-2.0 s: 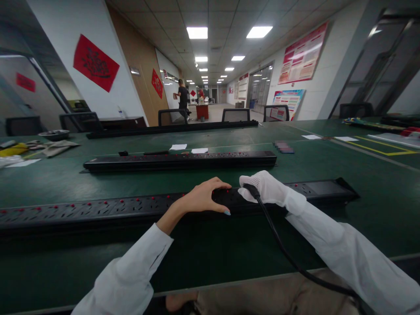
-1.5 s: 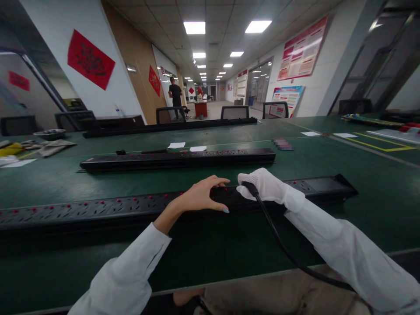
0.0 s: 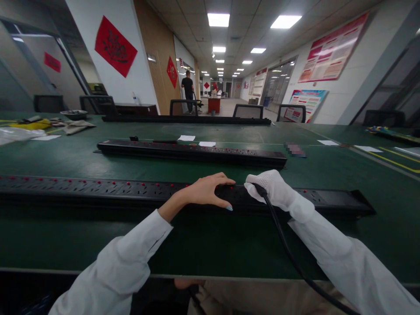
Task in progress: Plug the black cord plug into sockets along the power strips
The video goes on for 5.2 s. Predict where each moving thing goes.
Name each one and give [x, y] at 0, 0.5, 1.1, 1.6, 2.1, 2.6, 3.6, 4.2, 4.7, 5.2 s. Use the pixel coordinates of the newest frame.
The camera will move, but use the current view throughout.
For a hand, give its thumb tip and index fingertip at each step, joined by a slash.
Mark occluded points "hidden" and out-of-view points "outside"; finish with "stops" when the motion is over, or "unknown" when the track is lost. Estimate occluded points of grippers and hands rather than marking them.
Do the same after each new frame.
black power plug with cord: [260, 190] [258, 187] [258, 187] [267, 179] [244, 184] [235, 188] [239, 189] stops
left hand: [230, 208]/[237, 182] [230, 208]/[237, 182] [230, 208]/[237, 182] [231, 208]/[237, 182] [230, 208]/[236, 180] [229, 208]/[235, 171] [229, 205]/[233, 187] stops
right hand: [248, 186]/[252, 189] [247, 184]/[253, 191] [247, 185]/[253, 191] [262, 169]/[257, 178] [235, 180]/[235, 185] [225, 185]/[231, 187] [227, 188]/[232, 188] stops

